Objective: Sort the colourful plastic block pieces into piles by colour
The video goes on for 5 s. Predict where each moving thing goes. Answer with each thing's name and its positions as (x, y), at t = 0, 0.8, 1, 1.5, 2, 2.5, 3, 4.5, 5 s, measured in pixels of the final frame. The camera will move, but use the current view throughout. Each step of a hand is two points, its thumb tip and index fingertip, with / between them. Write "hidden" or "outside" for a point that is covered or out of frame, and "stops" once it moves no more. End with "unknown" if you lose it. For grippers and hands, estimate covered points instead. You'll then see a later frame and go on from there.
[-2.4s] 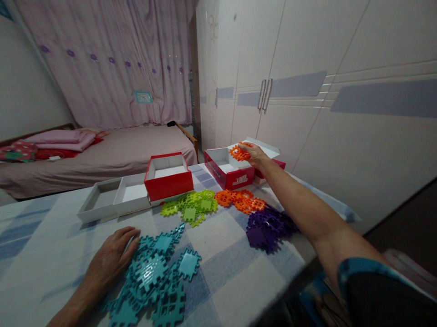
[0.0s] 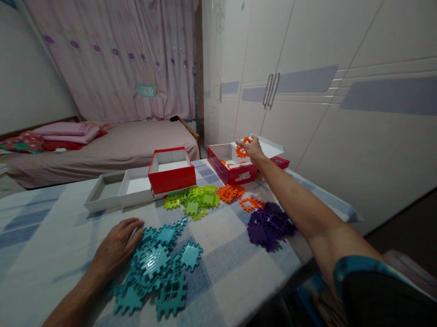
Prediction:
orange plastic block pieces: (255, 203) (250, 204) (253, 202) (245, 192) hidden hidden hidden hidden hidden
orange plastic block pieces: (231, 193) (231, 193) (231, 193) (231, 193) (231, 193) (228, 192) (231, 190) (229, 162) (229, 162)
orange plastic block pieces: hidden hidden hidden hidden (237, 209) (237, 209) (237, 209) (234, 202) (229, 196)

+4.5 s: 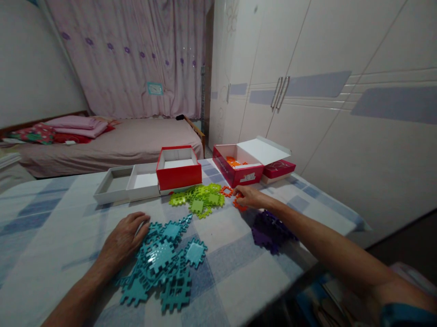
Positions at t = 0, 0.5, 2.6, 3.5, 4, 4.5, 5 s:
right hand: (239, 201)/(233, 197) (234, 200)/(233, 197) (274, 139)/(275, 140) (234, 163)/(233, 159) (232, 162)/(234, 160) (238, 161)/(237, 161) (232, 164)/(230, 160)

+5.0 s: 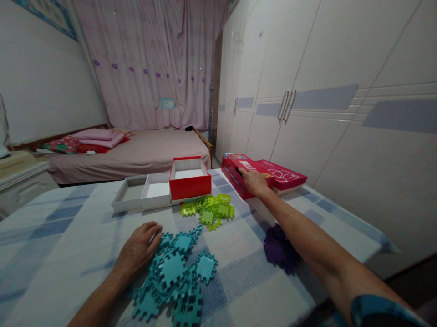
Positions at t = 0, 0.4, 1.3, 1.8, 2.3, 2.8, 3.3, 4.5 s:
red shoebox with hinged lid: (245, 174) (247, 175) (255, 177) (255, 177) (255, 177) (255, 177) (255, 177) hidden
red box with white interior: (190, 178) (190, 178) (188, 178) (190, 156) (258, 136) (212, 177) (155, 205) (172, 220)
left hand: (161, 233)/(163, 229) (161, 234)/(162, 229) (160, 233)/(163, 229) (161, 233)/(163, 230) (161, 233)/(162, 230) (166, 228)/(168, 210) (142, 220)/(148, 211) (157, 227)/(161, 224)
right hand: (241, 175)/(239, 171) (242, 183)/(240, 172) (200, 188)/(196, 174) (206, 172)/(211, 166) (279, 163)/(286, 159) (248, 208)/(254, 199) (209, 238)/(203, 224) unknown

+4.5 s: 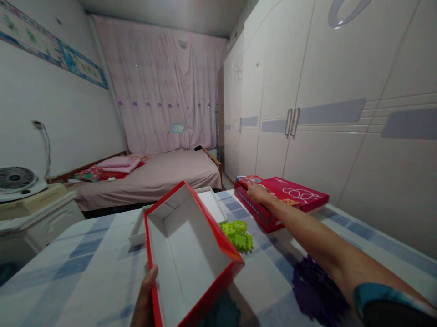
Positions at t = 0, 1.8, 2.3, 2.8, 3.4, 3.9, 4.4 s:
red box with white interior: (188, 257) outside (395, 255) (379, 250) (398, 268) stops
purple plastic block pieces: hidden (352, 279) (352, 279) (352, 279) (351, 279) (367, 220) hidden
large bunch of purple block pieces: (330, 295) (330, 295) (330, 295) (330, 295) (330, 295) (330, 295) (330, 306)

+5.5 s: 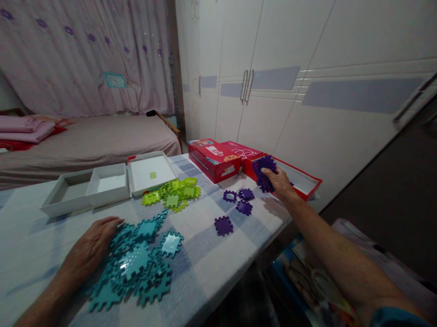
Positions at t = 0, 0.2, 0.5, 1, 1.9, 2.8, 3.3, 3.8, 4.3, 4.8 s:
large bunch of purple block pieces: (265, 173) (282, 154) (277, 177) stops
small stack of purple block pieces: (246, 194) (246, 194) (246, 194) (246, 193) (244, 201) (249, 192) (246, 206) (236, 195) (231, 194) (230, 205)
left hand: (112, 226)/(124, 223) (113, 227)/(125, 224) (114, 226)/(125, 224) (114, 228)/(124, 225) (120, 226)/(126, 225) (121, 227)/(127, 224) stops
right hand: (262, 168)/(262, 167) (277, 149)/(278, 149) (267, 167)/(267, 157) (244, 197)/(246, 188) (241, 210)/(240, 197) (247, 193)/(246, 183) (242, 210)/(241, 200) (231, 198)/(232, 192) (228, 198)/(232, 190) (225, 208)/(224, 201)

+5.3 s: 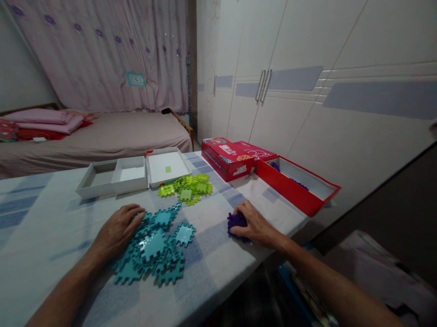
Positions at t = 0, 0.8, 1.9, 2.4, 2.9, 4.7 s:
white, teal and red box lid: (168, 167) (168, 167) (166, 167) (177, 133) (295, 149) (291, 177)
right hand: (232, 230)/(233, 218) (293, 155)/(297, 153) (169, 180)/(169, 184) (191, 145)/(193, 144) (327, 160)/(328, 157) (309, 186)/(311, 173)

